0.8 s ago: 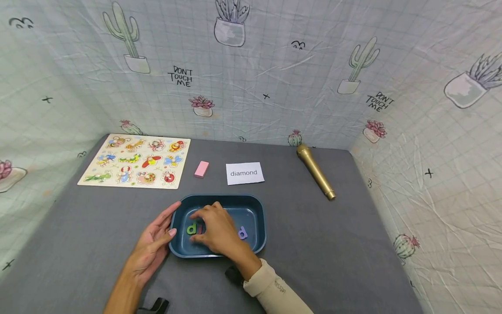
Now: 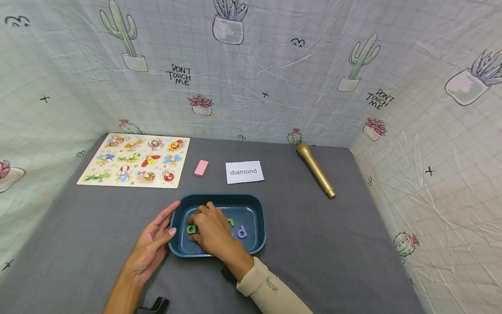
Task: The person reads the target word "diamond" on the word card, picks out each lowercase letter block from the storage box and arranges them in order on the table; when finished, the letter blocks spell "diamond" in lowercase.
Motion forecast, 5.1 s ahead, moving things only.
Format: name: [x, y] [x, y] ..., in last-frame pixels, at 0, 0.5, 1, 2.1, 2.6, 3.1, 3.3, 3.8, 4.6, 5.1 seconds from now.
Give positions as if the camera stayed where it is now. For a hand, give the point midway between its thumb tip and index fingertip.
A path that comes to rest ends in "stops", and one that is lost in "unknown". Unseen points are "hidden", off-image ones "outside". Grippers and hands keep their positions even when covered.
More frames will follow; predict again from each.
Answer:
green letter d: [191, 229] [193, 227] [205, 216] [262, 202] [275, 208] [276, 221] [277, 223] stops
right hand: [186, 231] [188, 230] [201, 219] [259, 203] [272, 210] [274, 222] [275, 225] [275, 227] [254, 212] [218, 219]

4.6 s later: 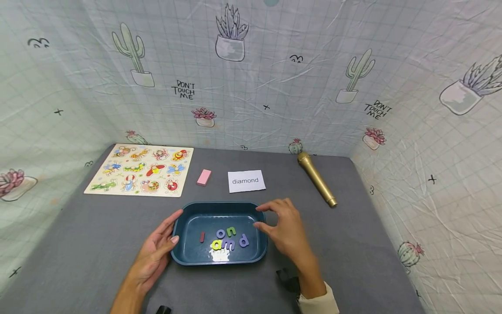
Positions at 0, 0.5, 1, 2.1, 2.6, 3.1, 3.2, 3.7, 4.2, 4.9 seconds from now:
red letter i: [202, 237] [202, 237] [202, 237] [202, 237] [202, 236] [210, 226] [215, 224] [236, 217] [265, 217] [287, 222]
right hand: [254, 219] [219, 226] [203, 234] [199, 239] [198, 239] [208, 229] [212, 227] [234, 220] [264, 221] [286, 225]

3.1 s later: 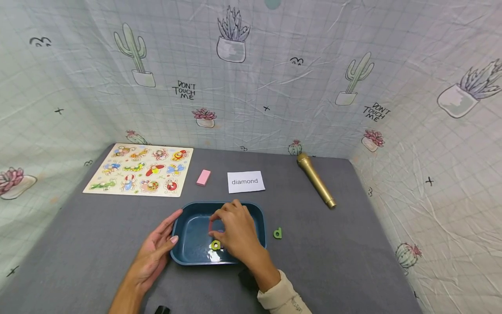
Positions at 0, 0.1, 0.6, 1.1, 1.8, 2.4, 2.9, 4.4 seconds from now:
red letter i: [210, 226] [214, 224] [236, 217] [265, 217] [286, 223] [286, 230] stops
right hand: [208, 229] [212, 227] [234, 220] [263, 221] [285, 226] [286, 233] [286, 234] [223, 241]

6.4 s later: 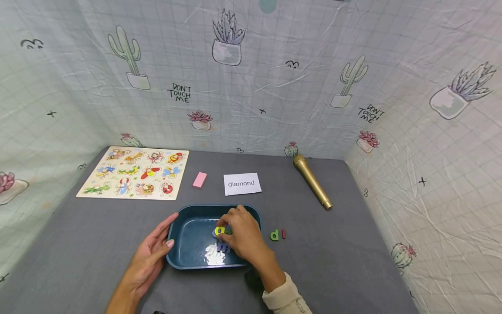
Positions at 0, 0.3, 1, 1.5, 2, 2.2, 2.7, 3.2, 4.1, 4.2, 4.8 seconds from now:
yellow letter a: [220, 231] [230, 222] [253, 213] [271, 215] [285, 220] [289, 223] [292, 231] [293, 233] hidden hidden [293, 234]
right hand: [216, 234] [225, 224] [250, 216] [269, 218] [283, 223] [286, 226] [289, 234] [291, 236] [265, 224] [259, 225] [229, 236]

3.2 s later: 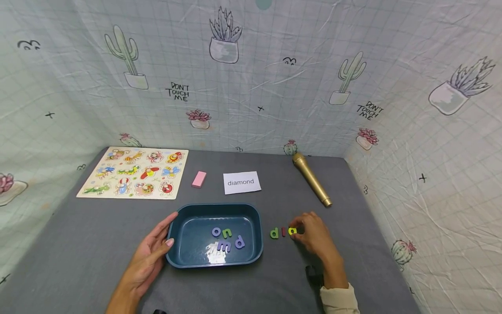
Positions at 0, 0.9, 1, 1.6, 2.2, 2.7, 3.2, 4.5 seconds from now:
purple letter m: [224, 247] [224, 247] [224, 247] [224, 247] [224, 247] [224, 247] [224, 244] [234, 223]
right hand: [290, 234] [264, 223] [258, 224] [228, 234] [217, 245] [220, 250] [222, 245] [233, 225]

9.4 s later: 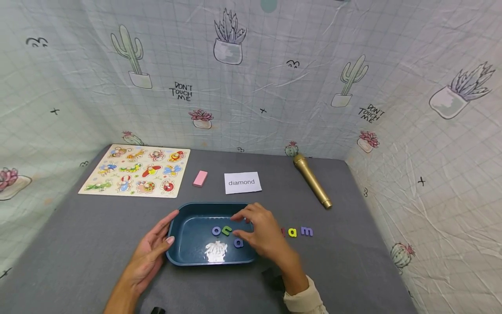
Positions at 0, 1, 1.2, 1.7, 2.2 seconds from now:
right hand: [230, 229] [210, 234] stops

